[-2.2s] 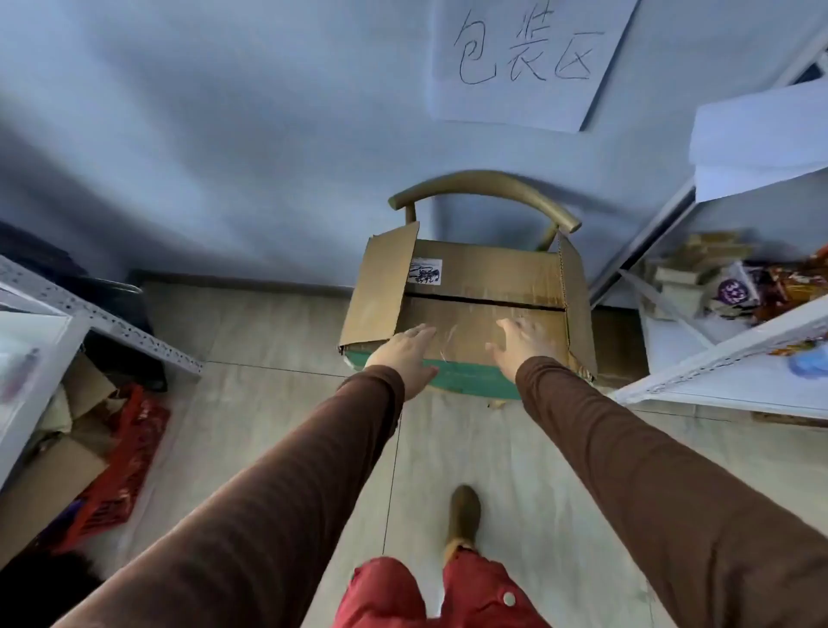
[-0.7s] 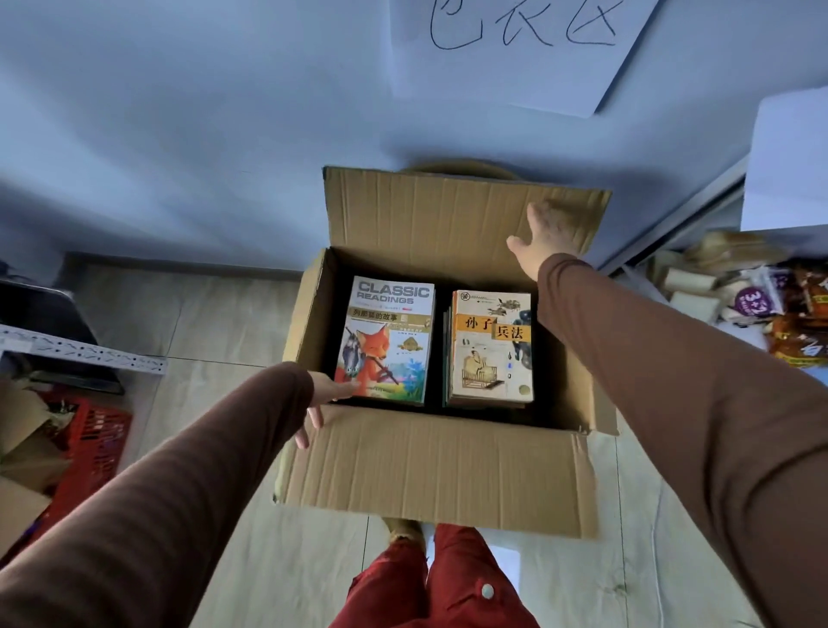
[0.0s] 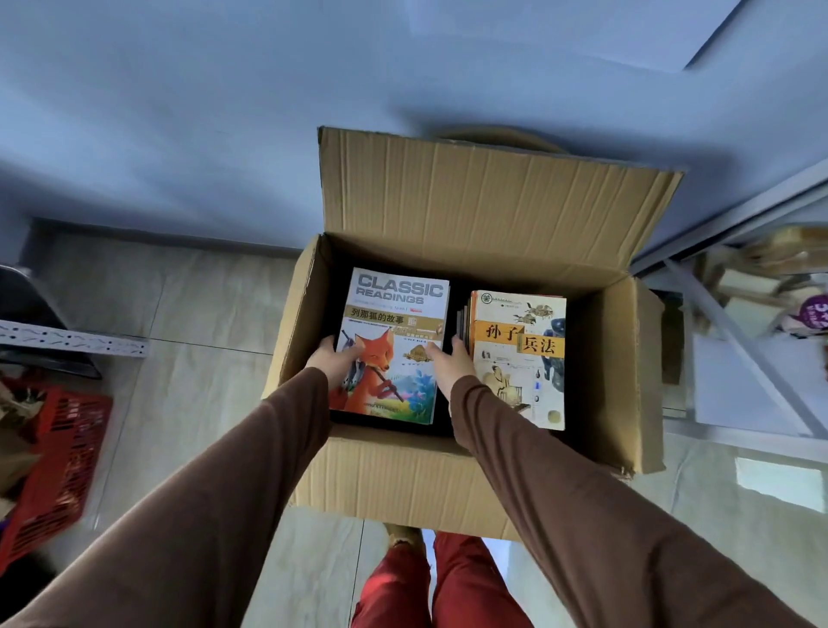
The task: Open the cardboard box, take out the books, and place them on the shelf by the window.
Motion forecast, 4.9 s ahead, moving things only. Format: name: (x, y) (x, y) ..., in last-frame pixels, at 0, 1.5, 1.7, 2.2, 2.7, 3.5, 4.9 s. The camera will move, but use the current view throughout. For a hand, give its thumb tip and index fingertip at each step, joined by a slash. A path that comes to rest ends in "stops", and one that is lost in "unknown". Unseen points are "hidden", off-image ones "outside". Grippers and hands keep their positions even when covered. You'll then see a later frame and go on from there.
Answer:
book stack with Classic Readings fox cover: (391, 346) outside outside hidden hidden hidden hidden
left hand: (365, 344)/(344, 343) outside outside unknown
right hand: (427, 340)/(453, 335) (47, 552)/(121, 453) outside unknown

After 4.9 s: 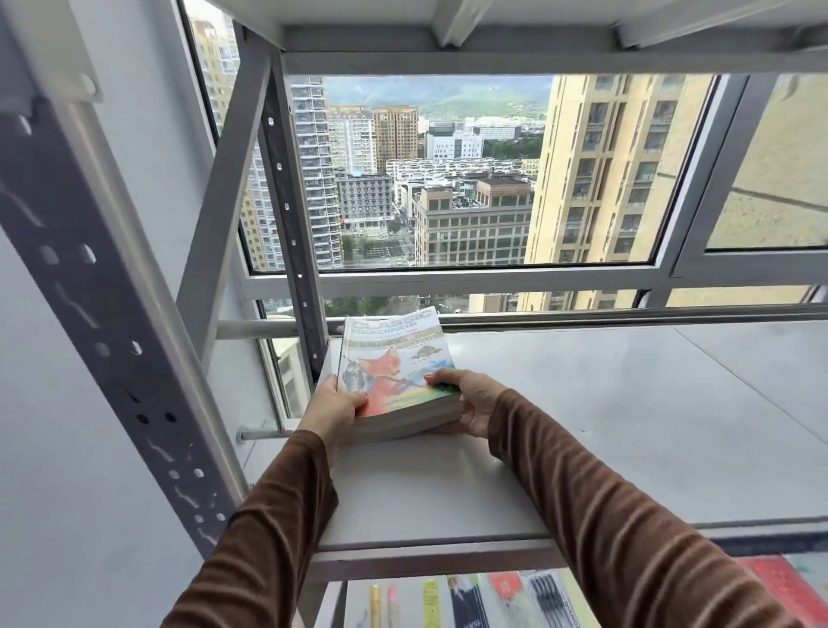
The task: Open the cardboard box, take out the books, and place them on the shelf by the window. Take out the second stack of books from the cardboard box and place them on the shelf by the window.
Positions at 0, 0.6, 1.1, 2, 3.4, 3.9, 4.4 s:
left hand: (364, 398)/(364, 382) (365, 398)/(360, 385) (477, 397)/(473, 366) unknown
right hand: (419, 385)/(420, 387) (426, 385)/(450, 406) (562, 420)/(575, 396) unknown

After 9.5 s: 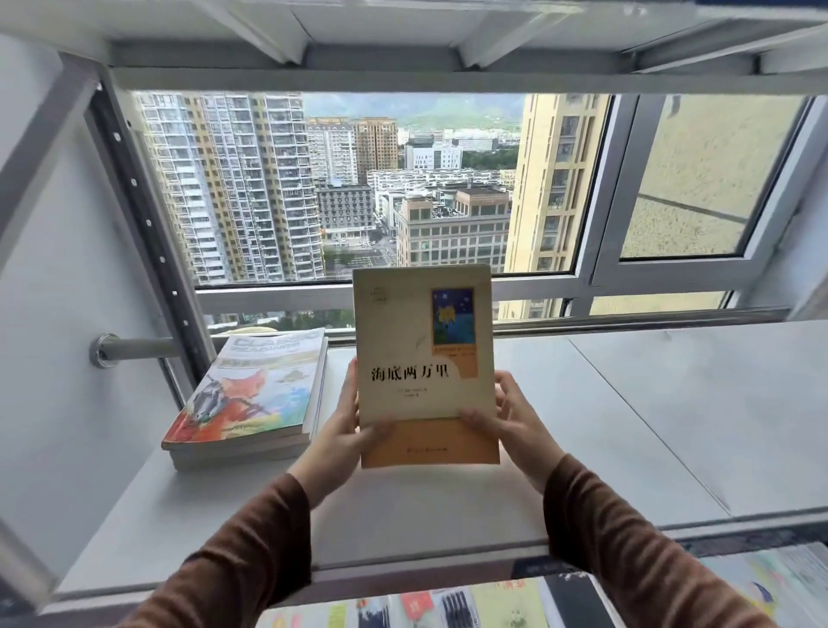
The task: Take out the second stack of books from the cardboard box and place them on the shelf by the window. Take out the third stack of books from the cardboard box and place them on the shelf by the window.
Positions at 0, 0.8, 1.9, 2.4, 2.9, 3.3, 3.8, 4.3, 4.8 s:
book stack with cream and orange cover: (426, 366) (395, 377) (521, 459) stops
left hand: (389, 422)/(365, 361) (363, 404)/(359, 385) outside unknown
right hand: (461, 411)/(470, 383) (418, 380)/(427, 392) outside unknown

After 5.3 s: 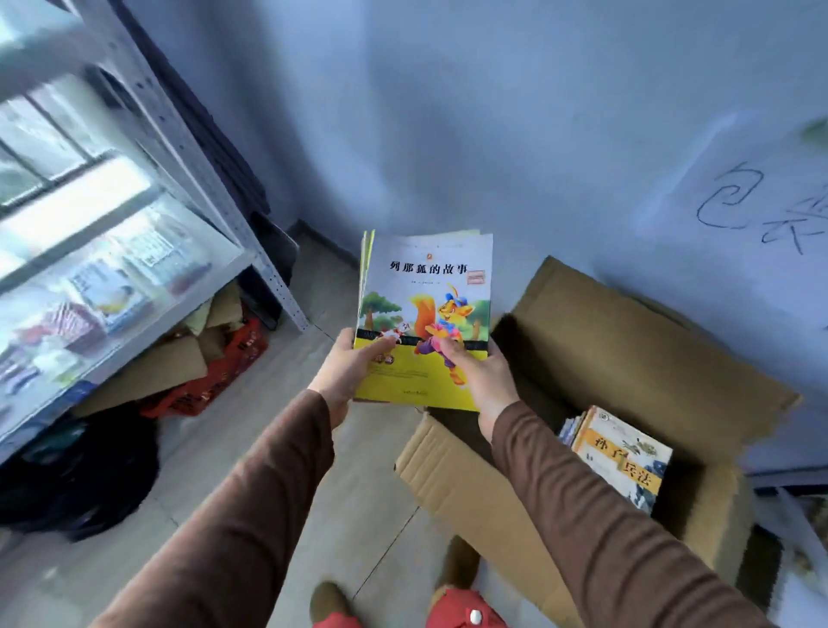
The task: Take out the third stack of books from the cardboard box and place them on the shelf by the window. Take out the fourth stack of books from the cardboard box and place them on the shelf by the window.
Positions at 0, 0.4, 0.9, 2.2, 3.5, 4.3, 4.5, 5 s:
book stack with white and yellow cartoon cover: (423, 320) outside outside outside outside outside stops
left hand: (397, 336)/(381, 335) outside outside outside outside outside outside (233, 517)/(253, 497)
right hand: (442, 341)/(450, 335) outside outside outside outside outside outside (298, 568)/(325, 541)

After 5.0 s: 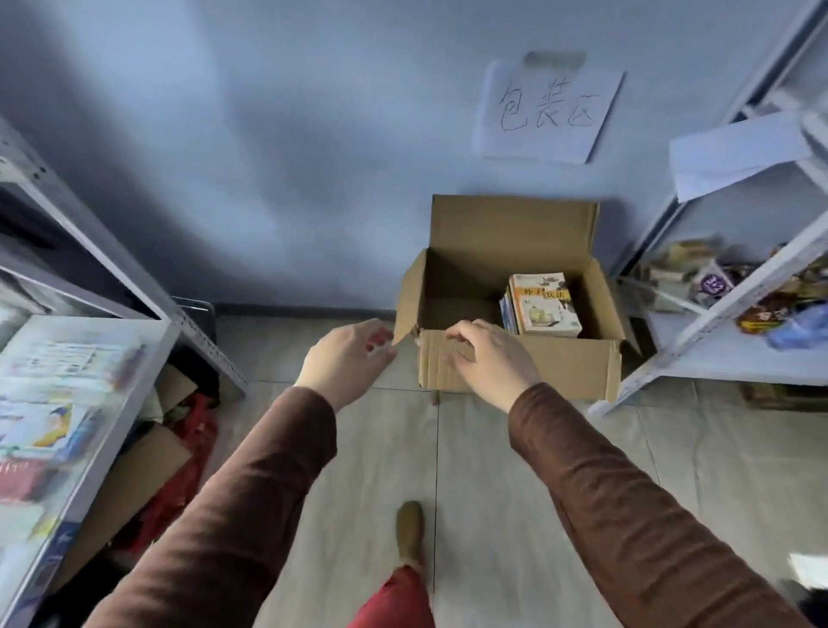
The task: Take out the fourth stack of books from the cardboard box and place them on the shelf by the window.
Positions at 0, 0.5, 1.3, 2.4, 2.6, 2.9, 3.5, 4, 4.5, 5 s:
book stack with orange-banded Art of War cover: (543, 304) (543, 304) (541, 306) (547, 291) (527, 272) (445, 260) (16, 450) outside outside outside
left hand: (393, 348)/(392, 341) (503, 285)/(499, 284) (535, 306)/(520, 320) (545, 291)/(526, 311) (526, 274)/(510, 294) (445, 267)/(432, 283) (1, 476)/(10, 485) outside outside unknown
right hand: (446, 352)/(447, 339) (548, 292)/(553, 281) (556, 303)/(565, 320) (558, 286)/(563, 298) (541, 266)/(545, 277) (464, 251)/(467, 258) (15, 438)/(75, 405) outside outside outside

